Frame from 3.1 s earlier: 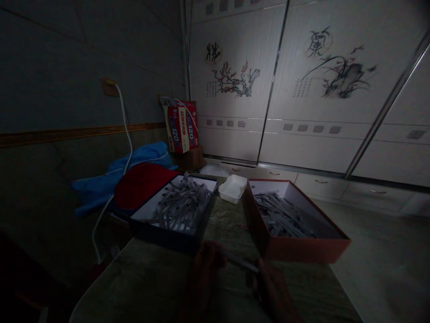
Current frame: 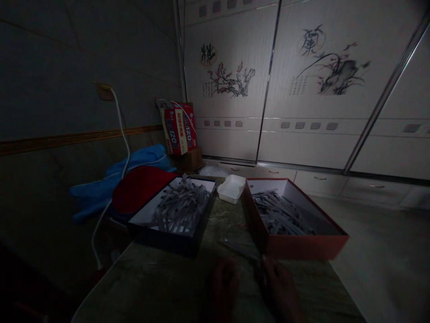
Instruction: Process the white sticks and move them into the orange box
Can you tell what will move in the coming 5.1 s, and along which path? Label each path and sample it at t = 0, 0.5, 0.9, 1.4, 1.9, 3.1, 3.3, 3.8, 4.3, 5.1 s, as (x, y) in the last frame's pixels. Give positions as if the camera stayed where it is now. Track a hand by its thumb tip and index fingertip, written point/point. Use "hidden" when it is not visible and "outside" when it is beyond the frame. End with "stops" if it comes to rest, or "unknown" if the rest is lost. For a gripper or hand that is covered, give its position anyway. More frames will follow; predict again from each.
white stick: (243, 251) (240, 270) (241, 270) (240, 269) (241, 269) (241, 268) (241, 268) (241, 266) (253, 267) (249, 256)
left hand: (234, 266)/(233, 260) (228, 257)/(231, 263) (228, 256)/(233, 265) (227, 258)/(232, 263) (228, 255)/(232, 261) (227, 255)/(232, 262) (227, 256)/(232, 262) (223, 252)/(227, 261) (221, 254)/(225, 259) (242, 270)/(243, 263)
right hand: (262, 258)/(260, 274) (249, 272)/(249, 290) (248, 272)/(248, 291) (247, 273)/(246, 282) (249, 272)/(249, 287) (251, 274)/(246, 281) (247, 275)/(244, 276) (256, 268)/(253, 273) unknown

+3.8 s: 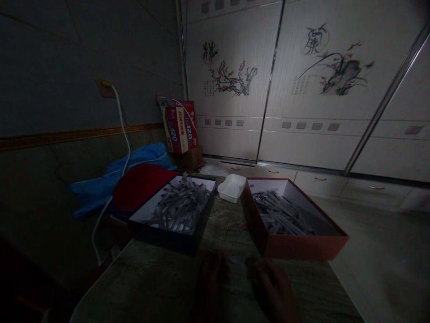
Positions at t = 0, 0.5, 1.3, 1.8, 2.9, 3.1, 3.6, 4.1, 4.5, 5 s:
white stick: (241, 264) (252, 266) (248, 255) hidden hidden hidden hidden hidden hidden hidden
white stick: hidden hidden hidden hidden hidden hidden (214, 230) (241, 252) (241, 271) (239, 266)
left hand: (222, 250)/(226, 259) (220, 253)/(225, 257) (241, 268)/(242, 261) (235, 261)/(238, 264) (197, 203)/(197, 204) (195, 203)/(196, 204) (200, 234)/(198, 236) (240, 268)/(239, 259) (230, 254)/(232, 259) (226, 251)/(228, 256)

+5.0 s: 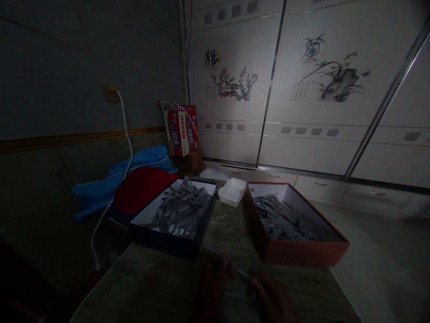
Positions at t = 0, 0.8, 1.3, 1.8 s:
right hand: (251, 278)/(252, 295) (255, 274)/(253, 292) (252, 276)/(249, 283) (256, 273)/(253, 293)

